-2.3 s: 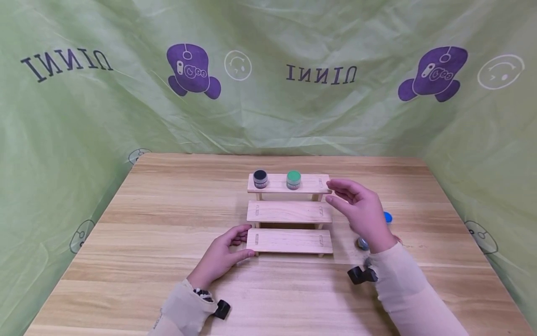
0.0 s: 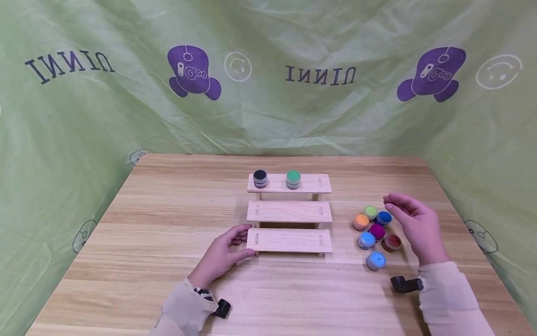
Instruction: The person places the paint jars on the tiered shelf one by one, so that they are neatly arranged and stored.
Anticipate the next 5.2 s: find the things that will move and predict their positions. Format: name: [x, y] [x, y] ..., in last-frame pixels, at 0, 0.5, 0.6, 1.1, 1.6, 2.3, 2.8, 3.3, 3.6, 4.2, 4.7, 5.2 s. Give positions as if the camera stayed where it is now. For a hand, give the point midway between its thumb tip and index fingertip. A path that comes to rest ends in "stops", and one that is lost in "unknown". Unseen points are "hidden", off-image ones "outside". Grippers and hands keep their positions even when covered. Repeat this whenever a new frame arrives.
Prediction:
dark blue paint jar: [383, 218] [383, 218] [383, 218] [383, 218] [383, 218] [384, 216] [387, 213] [386, 207] [382, 204] [371, 199] [362, 196] [354, 191]
right hand: [389, 200] [389, 206] [389, 207] [384, 212] [384, 217] [385, 215] [389, 210] [387, 204] [384, 201] [371, 194] [362, 191] [352, 185]

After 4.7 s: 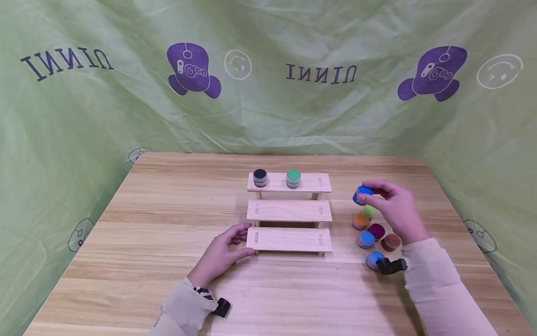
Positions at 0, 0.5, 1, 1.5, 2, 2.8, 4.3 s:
dark blue paint jar: [362, 195] [354, 191] [347, 188] [340, 185] [333, 182] [326, 179] [324, 178]
right hand: [362, 190] [352, 185] [345, 184] [336, 180] [330, 177] [322, 174] [332, 180]

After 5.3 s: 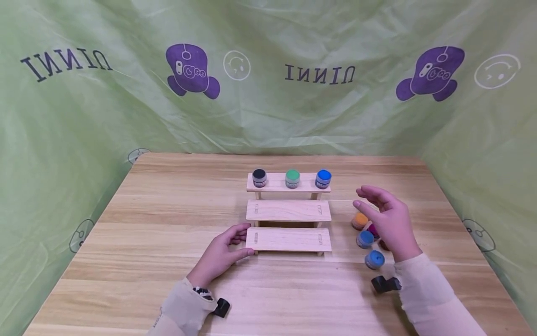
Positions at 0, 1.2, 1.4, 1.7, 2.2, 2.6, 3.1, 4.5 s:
right hand: [359, 194] [390, 214] [392, 217] [392, 222] [393, 226] [393, 231] [390, 236] [393, 237]

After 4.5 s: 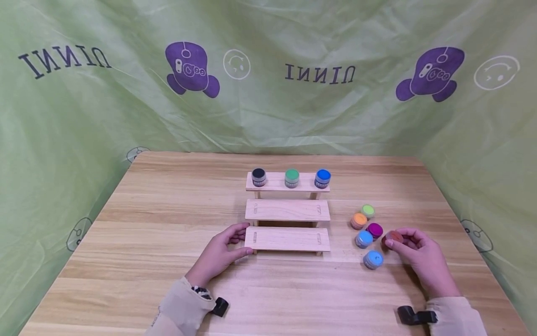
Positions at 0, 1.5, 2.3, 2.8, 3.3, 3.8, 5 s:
reddish-brown paint jar: [392, 240] [360, 220] [335, 214] [321, 213] [311, 212] [301, 212] [280, 212]
right hand: [391, 237] [358, 217] [333, 214] [319, 213] [309, 213] [299, 212] [278, 212]

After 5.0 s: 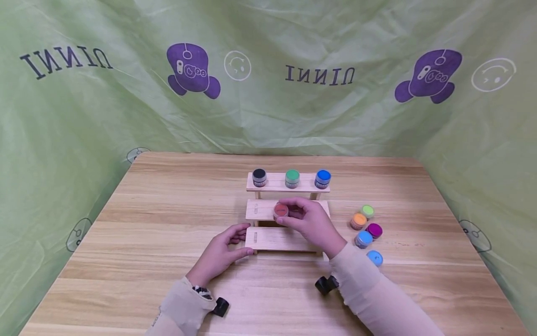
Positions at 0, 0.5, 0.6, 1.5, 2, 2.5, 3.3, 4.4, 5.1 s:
reddish-brown paint jar: [281, 212] [274, 210] [273, 210] [265, 207] [261, 206] stops
right hand: [278, 212] [271, 210] [270, 210] [261, 207] [257, 206] [255, 205] [256, 205] [270, 210] [282, 213]

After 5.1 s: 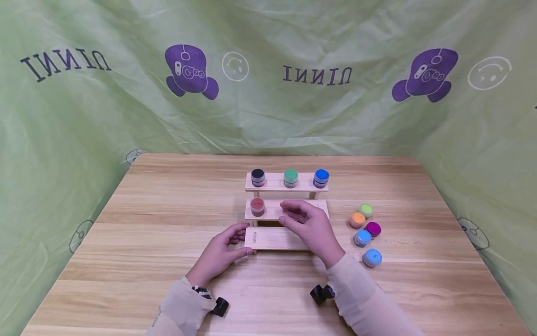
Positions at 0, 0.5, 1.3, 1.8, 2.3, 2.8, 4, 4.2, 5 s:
right hand: [280, 213] [293, 216] [317, 221] [336, 229] [352, 237] [368, 238] [370, 251] stops

